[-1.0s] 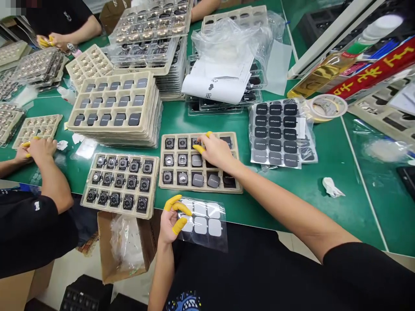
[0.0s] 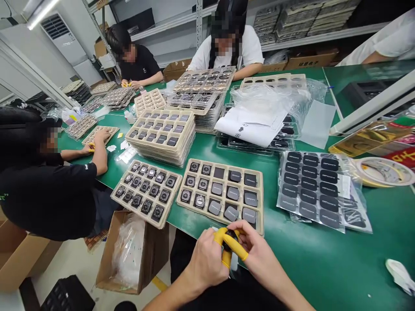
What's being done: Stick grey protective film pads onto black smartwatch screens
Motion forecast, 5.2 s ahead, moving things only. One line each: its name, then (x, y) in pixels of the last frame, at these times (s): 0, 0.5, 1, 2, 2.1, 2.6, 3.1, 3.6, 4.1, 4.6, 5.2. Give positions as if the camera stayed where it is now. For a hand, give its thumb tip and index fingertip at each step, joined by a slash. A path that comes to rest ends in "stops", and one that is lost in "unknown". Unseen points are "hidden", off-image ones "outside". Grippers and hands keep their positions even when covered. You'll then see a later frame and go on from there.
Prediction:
black smartwatch: (229, 242) (243, 253) (238, 234) (241, 219) (247, 220) (234, 212) (227, 221) (237, 220) (245, 232) (237, 230) (237, 233)
clear sheet of grey film pads: (232, 262) (253, 286) (256, 270) (261, 243) (269, 238) (259, 230) (271, 217) (276, 230) (263, 217) (254, 227) (256, 234)
left hand: (226, 251)/(228, 247) (256, 280)/(246, 231) (244, 245)/(232, 221) (241, 235)/(232, 210) (247, 237)/(239, 210) (236, 228)/(227, 203) (220, 240)/(218, 214) (229, 238)/(232, 215) (243, 262)/(239, 225) (236, 257)/(231, 223) (229, 256)/(234, 228)
right hand: (223, 238)/(226, 234) (249, 245)/(241, 244) (280, 238)/(281, 238) (367, 220)/(364, 218) (312, 235)/(299, 224) (293, 232)/(273, 225) (309, 234)/(292, 229) (307, 250)/(287, 251) (284, 242)/(287, 211) (264, 245)/(262, 242) (268, 245)/(267, 257)

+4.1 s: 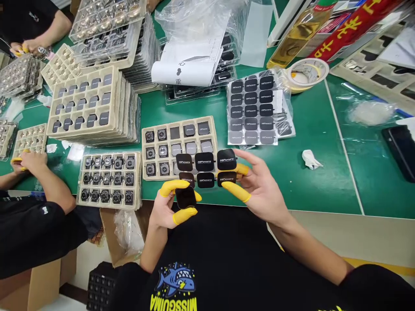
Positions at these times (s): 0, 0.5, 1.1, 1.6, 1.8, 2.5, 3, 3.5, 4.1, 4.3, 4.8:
black smartwatch: (185, 197) (181, 197) (180, 200) (184, 192) (190, 189) (195, 190) (195, 190) (195, 193) (189, 190) stops
clear sheet of grey film pads: (206, 169) (203, 180) (204, 186) (210, 189) (215, 188) hidden hidden (209, 197) (206, 195) stops
small white wiping cloth: (311, 160) (311, 160) (311, 160) (309, 152) (313, 149) (189, 195) (188, 194) (202, 199) (204, 182) (199, 197) (201, 179)
left hand: (196, 217)/(186, 187) (191, 215)/(181, 188) (185, 217)/(184, 192) (191, 205)/(184, 180) (197, 207)/(192, 179) (200, 209)/(200, 182) (202, 211)/(204, 183) (198, 215)/(200, 183) (193, 208)/(193, 179) (195, 211)/(195, 179) (195, 207)/(194, 178)
right hand: (224, 184)/(226, 152) (212, 192)/(214, 187) (214, 192)/(219, 198) (314, 156)/(314, 150) (307, 151)/(304, 153) (201, 201)/(192, 195) (196, 201)/(192, 200) (215, 201)/(204, 201) (213, 187)/(200, 186) (212, 201)/(200, 200) (209, 185)/(197, 182)

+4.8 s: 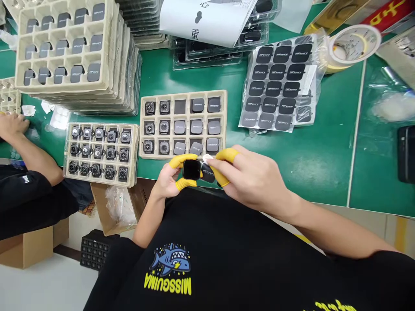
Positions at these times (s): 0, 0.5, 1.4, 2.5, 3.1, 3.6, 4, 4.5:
black smartwatch: (191, 169) (194, 175) (190, 172) (188, 175) (188, 171) (189, 173) (183, 173) (190, 176)
small white wiping cloth: (207, 159) (194, 169) (185, 176) (198, 182) (187, 165) (183, 180) (204, 165) (192, 188)
left hand: (195, 188)/(196, 158) (197, 194)/(199, 160) (194, 197)/(196, 161) (190, 196)/(192, 162) (194, 190)/(192, 159) (195, 191)/(194, 162) (187, 192)/(188, 161) (192, 197)/(193, 164)
right hand: (215, 165)/(202, 162) (204, 172)/(193, 170) (196, 176)/(186, 174) (217, 179)/(200, 181) (200, 167)/(189, 165) (194, 182)/(183, 179) (213, 167)/(205, 167) (205, 188)/(194, 187)

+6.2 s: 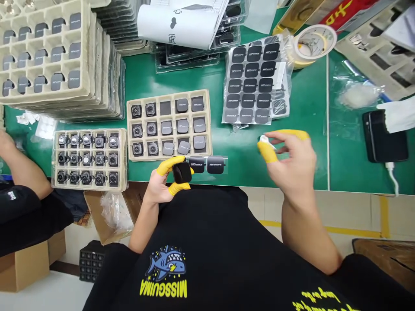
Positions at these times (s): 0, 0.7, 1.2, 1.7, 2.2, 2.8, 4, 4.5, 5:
black smartwatch: (182, 173) (183, 171) (184, 168) (187, 172) (189, 172) (179, 162) (191, 171) stops
clear sheet of grey film pads: (202, 167) (199, 162) (201, 164) (201, 164) (203, 164) (197, 158) hidden hidden hidden
grey protective film pad: (216, 165) (215, 160) (217, 162) (217, 162) (217, 164) (215, 179) (190, 168) stops
left hand: (189, 191)/(182, 159) (190, 190)/(184, 159) (191, 185)/(182, 157) (194, 187)/(186, 159) (194, 189)/(186, 160) (187, 177)/(179, 152) (193, 191)/(189, 158) stops
right hand: (257, 146)/(259, 136) (216, 159)/(213, 156) (218, 158)/(217, 160) (218, 159)/(213, 157) (224, 160)/(218, 161) (219, 182)/(226, 185) (182, 173)/(196, 167) stops

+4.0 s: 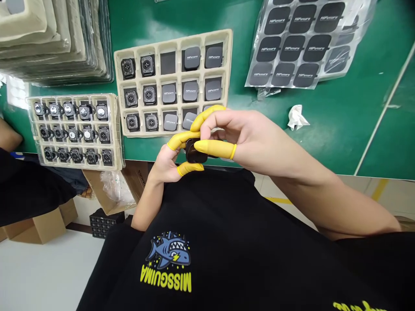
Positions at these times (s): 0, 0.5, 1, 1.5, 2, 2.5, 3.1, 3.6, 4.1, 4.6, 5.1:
right hand: (187, 156)/(206, 147) (188, 156)/(206, 151) (188, 155)/(206, 149) (188, 154)/(204, 150) (189, 153)/(202, 150) (192, 148)/(201, 150) (193, 150)/(205, 150) (192, 155)/(204, 152) (191, 154)/(202, 152) (190, 154)/(202, 151) (191, 144)/(196, 138)

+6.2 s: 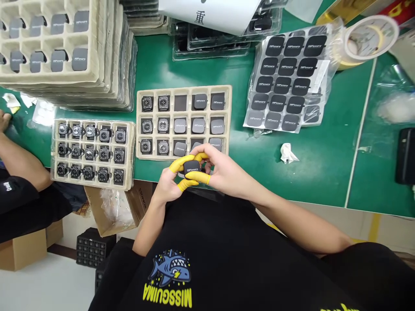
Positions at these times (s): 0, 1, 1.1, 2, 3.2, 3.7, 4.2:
black smartwatch: (192, 168) (179, 99) stops
black smartwatch: (163, 148) (163, 148) (161, 146) (177, 162) (185, 166) (178, 164) (186, 165)
clear sheet of grey film pads: hidden (177, 187) (175, 190) (185, 189) (199, 190) (197, 185) (201, 183)
small white wiping cloth: (288, 154) (288, 154) (288, 154) (288, 154) (288, 154) (288, 154) (284, 144)
grey protective film pad: (192, 168) (179, 99) stops
left hand: (195, 187)/(193, 159) (165, 183)/(163, 168) (164, 186)/(163, 172) (172, 173)/(171, 164) (193, 178)/(183, 157) (185, 173)/(172, 151) (190, 175)/(181, 152)
right hand: (185, 175)/(189, 159) (162, 139)/(165, 137) (161, 150)/(163, 147) (169, 166)/(170, 161) (247, 139)/(250, 143) outside (284, 152)/(281, 148)

